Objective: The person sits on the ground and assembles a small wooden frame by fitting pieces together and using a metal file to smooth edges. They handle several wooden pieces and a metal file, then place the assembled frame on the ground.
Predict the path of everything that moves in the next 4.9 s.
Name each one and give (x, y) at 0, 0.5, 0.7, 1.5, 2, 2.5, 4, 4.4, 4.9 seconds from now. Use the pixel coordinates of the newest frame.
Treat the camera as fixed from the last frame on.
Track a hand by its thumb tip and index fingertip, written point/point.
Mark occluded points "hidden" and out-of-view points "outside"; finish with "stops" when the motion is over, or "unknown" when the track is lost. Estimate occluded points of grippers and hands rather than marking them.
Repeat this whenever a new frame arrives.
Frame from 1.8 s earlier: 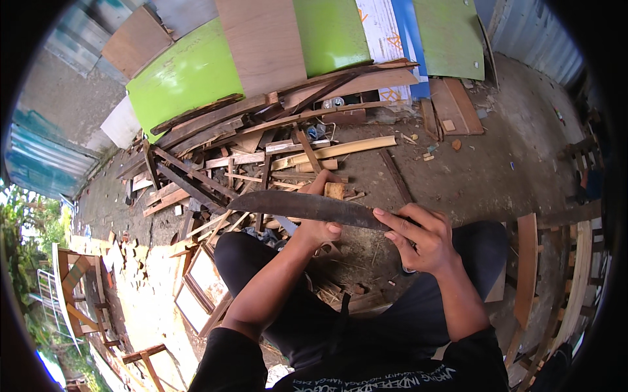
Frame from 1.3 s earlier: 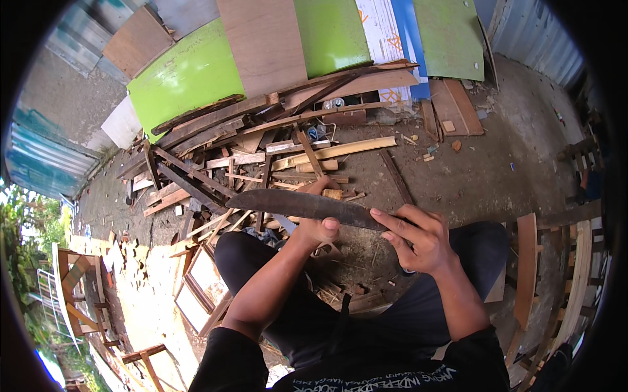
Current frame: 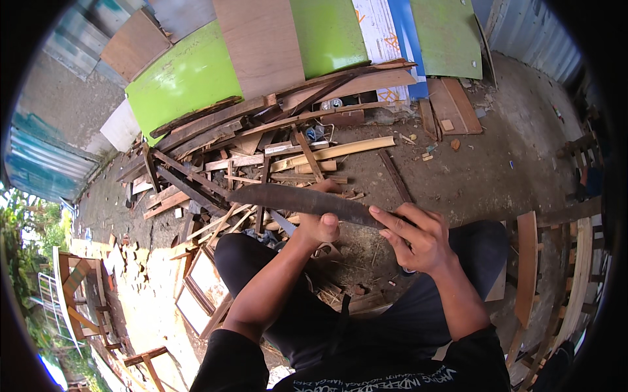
machete with wooden handle: (316, 202) (435, 146) (432, 142) (374, 205) (368, 221) stops
short dark wooden piece: hidden (307, 187) (307, 190) (309, 203) (334, 175) (354, 157) (393, 122) (365, 122) (337, 118)
long brown wooden piece: (309, 156) (309, 156) (309, 156) (309, 156) (309, 156) (309, 156) (278, 81) (208, 102) (241, 109)
left hand: (331, 221)/(335, 198) (267, 141)/(271, 139) (264, 146)/(267, 146) (272, 176)/(269, 181) (290, 162)/(292, 165) (297, 137)/(300, 143) (286, 122)/(285, 116) (254, 139)/(255, 127) (283, 137)/(282, 129)
right hand: (387, 230)/(374, 209) (439, 168)/(439, 156) (434, 161)/(429, 158) (381, 216)/(385, 214) (380, 177)/(377, 173) (395, 177)/(395, 154) (417, 141)/(418, 129) (385, 152)/(383, 133) (329, 166)/(337, 158)

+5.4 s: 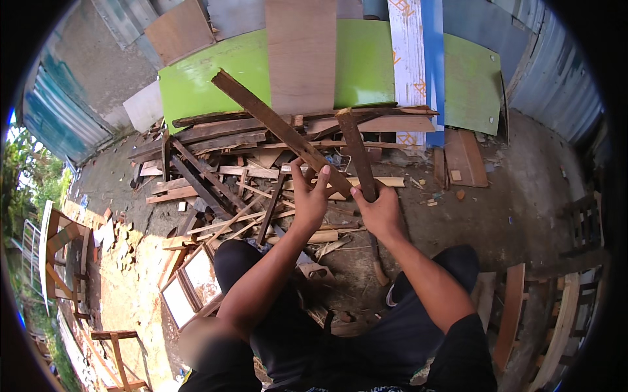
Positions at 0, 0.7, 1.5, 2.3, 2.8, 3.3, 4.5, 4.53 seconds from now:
short dark wooden piece: (358, 155) (364, 152) (427, 143) (390, 179) (389, 186) (369, 230) (361, 231) (361, 232)
long brown wooden piece: (283, 130) (304, 129) (353, 158) (304, 132) (322, 150) (319, 180) (344, 215) (344, 216)
left hand: (325, 167)/(311, 158) (329, 164)/(318, 155) (336, 186)/(331, 175) (312, 165)/(309, 152) (318, 163)/(320, 157) (326, 183)/(323, 173) (346, 220)/(347, 203) (346, 220)/(347, 202)
right hand: (354, 190)/(360, 194) (348, 193)/(349, 199) (400, 156)/(400, 165) (414, 203)/(413, 182) (387, 202)/(392, 187) (359, 238)/(362, 232) (356, 241)/(361, 227) (356, 241)/(360, 226)

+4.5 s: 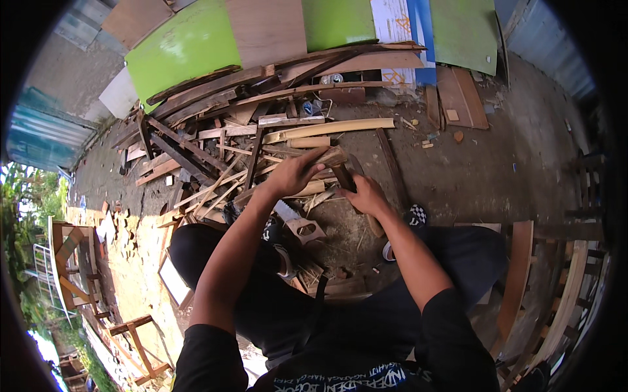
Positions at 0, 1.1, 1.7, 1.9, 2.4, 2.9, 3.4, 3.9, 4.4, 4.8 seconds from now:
short dark wooden piece: (344, 178) (351, 99) (350, 105) (352, 103) (354, 103) (353, 104) (354, 104) (354, 104) (352, 111) (349, 155)
long brown wooden piece: (319, 163) (285, 162) (285, 159) (286, 159) (289, 159) (289, 160) (289, 160) (289, 159) (279, 157) (301, 138)
left hand: (322, 167)/(323, 147) (304, 110)/(296, 78) (303, 112)/(297, 80) (303, 113)/(297, 80) (305, 112)/(299, 80) (306, 112)/(300, 80) (306, 113)/(299, 80) (307, 112)/(300, 80) (305, 118)/(301, 90) (306, 143)/(301, 122)
right hand: (339, 189)/(344, 172) (362, 108)/(354, 87) (357, 113)/(350, 88) (359, 113)/(352, 87) (361, 115)/(354, 89) (360, 115)/(354, 90) (360, 116)/(354, 90) (361, 115)/(355, 89) (356, 120)/(352, 96) (341, 152)/(346, 138)

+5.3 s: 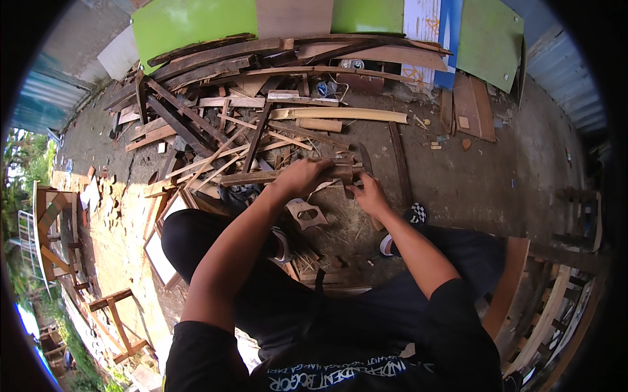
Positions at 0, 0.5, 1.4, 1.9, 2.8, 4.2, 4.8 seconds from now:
short dark wooden piece: (352, 183) (357, 192) (375, 180) (372, 175) stops
long brown wooden piece: (280, 176) (293, 189) (346, 153) stops
small wooden cabinet with two white door panels: (164, 245) (164, 245) (164, 245) (164, 245) (164, 245) (158, 279) (169, 281)
left hand: (329, 179)/(329, 165) (337, 189)/(339, 179) (324, 176)/(311, 155) (166, 149)/(140, 121) (101, 292)/(79, 277) (160, 318)/(159, 317) (158, 301)/(154, 312)
right hand: (350, 186)/(351, 173) (354, 193)/(356, 181) (391, 146)/(402, 136) (315, 75)/(311, 48) (174, 181)/(173, 170) (166, 254)/(173, 242) (190, 216)/(198, 213)

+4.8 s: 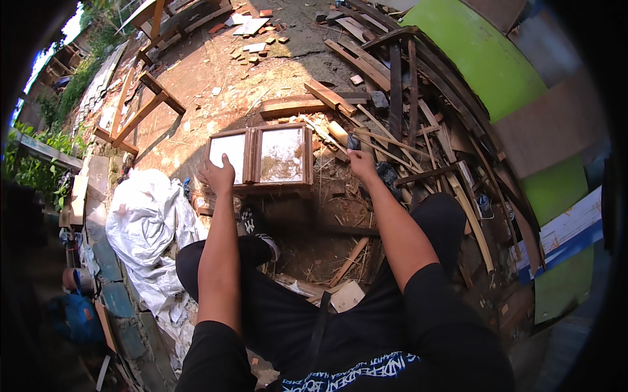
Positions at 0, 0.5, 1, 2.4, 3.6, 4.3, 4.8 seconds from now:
black plastic bag: (386, 176) (386, 176) (378, 187) (390, 229) (383, 232) (390, 216) (388, 209)
small metal nails: hidden hidden hidden hidden hidden (410, 214) (476, 254)
left hand: (226, 155)/(205, 155) (346, 194)/(333, 181) (374, 215)/(365, 205) (378, 228)/(361, 221) (360, 229)/(353, 218) (382, 192)/(377, 181) (478, 252)/(479, 244)
right hand: (346, 151)/(347, 156) (412, 178)/(412, 180) (387, 208)/(388, 197) (411, 244)/(414, 242) (384, 237)/(385, 237) (412, 216)/(415, 217) (479, 257)/(478, 257)

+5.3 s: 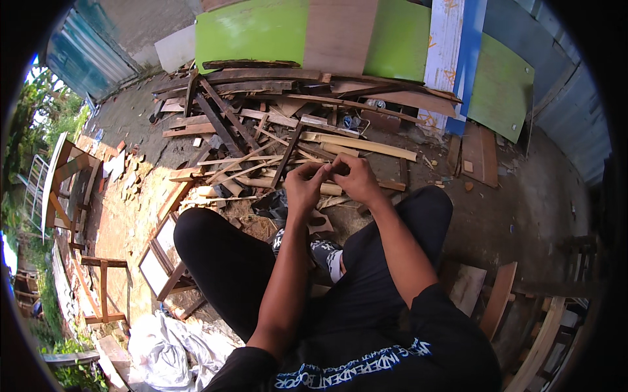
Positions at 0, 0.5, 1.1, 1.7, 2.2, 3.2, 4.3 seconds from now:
short dark wooden piece: (374, 202) (374, 202) (374, 202) (374, 202) (371, 205) (383, 160) (193, 173)
long brown wooden piece: (391, 185) (391, 185) (391, 185) (391, 185) (361, 188) (301, 134) (117, 217)
small metal nails: (330, 168) (347, 149) (435, 196) hidden hidden hidden hidden
left hand: (329, 167)/(327, 167) (339, 148)/(342, 154) (365, 145)/(372, 147) (371, 191)/(369, 187) (363, 193)/(368, 185) (311, 126)/(300, 120) (130, 186)/(124, 180)
right hand: (329, 173)/(336, 169) (356, 143)/(355, 142) (437, 196)/(437, 191) (395, 216)/(394, 214) (370, 202)/(376, 211) (379, 160)/(388, 161) (181, 174)/(187, 168)

